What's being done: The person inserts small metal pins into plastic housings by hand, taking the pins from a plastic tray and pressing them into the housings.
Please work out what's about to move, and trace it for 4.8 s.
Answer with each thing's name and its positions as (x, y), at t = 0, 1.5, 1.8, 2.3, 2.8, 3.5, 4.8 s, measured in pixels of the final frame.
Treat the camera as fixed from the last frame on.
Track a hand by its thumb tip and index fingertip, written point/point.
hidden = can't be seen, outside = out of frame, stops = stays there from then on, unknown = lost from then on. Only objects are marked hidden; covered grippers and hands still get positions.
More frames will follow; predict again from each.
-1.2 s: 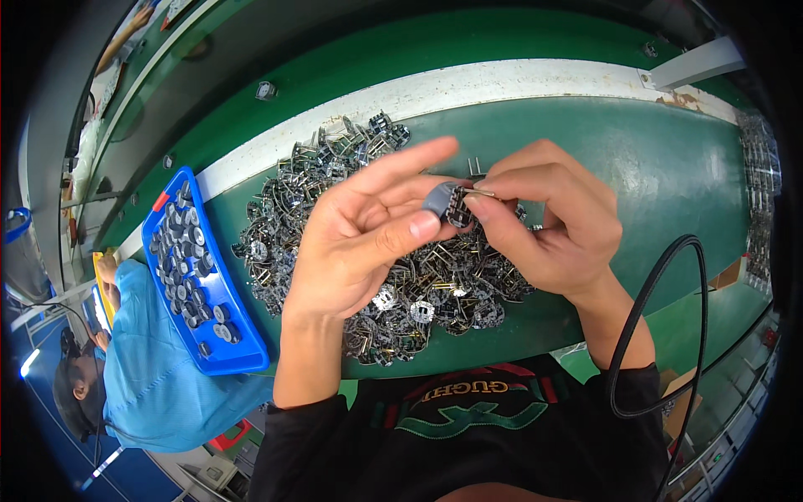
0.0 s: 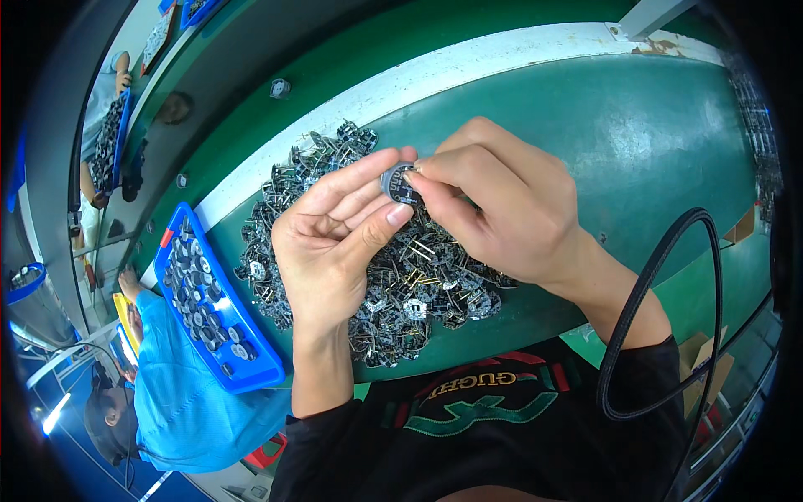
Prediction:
round gray plastic housing: (400, 183) (272, 55) (299, 52) (317, 21) stops
round gray plastic housing: (279, 88) (279, 88) (279, 88) (390, 65) (397, 164) (401, 229) hidden
round gray plastic housing: (181, 181) (181, 181) (181, 181) (181, 181) (181, 181) (181, 181) (296, 67)
metal pin insert: hidden hidden (445, 160) (439, 142) (424, 158) (417, 221) hidden
left hand: (406, 213)/(386, 152) (271, 58)/(272, 46) (290, 49)/(277, 38) (398, 72)/(384, 52) (414, 188)/(402, 126) (413, 243)/(397, 182) (308, 72)/(291, 60)
right hand: (423, 180)/(436, 174) (449, 159)/(447, 140) (440, 170)/(454, 153) (442, 144)/(454, 135) (432, 157)/(438, 145) (428, 209)/(435, 197) (508, 182)/(500, 172)

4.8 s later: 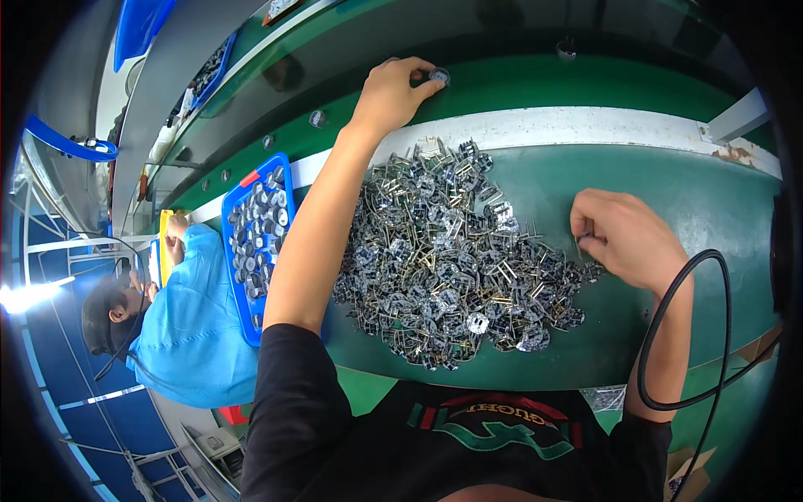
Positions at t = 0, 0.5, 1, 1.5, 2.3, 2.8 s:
round gray plastic housing: (438, 78) (505, 150) (542, 209) (491, 170) (491, 66) (491, 66)
metal pin insert: (582, 241) (564, 212) (538, 211) (494, 191) hidden hidden
left hand: (443, 85)/(429, 69) (495, 176)/(490, 121) (525, 239)/(517, 182) (470, 176)/(467, 140) (388, 81)/(381, 75) (418, 92)/(418, 83)
right hand: (587, 242)/(584, 231) (564, 210)/(565, 192) (549, 210)/(558, 198) (573, 206)/(556, 190) (554, 218)/(558, 211) (543, 221)/(541, 202)

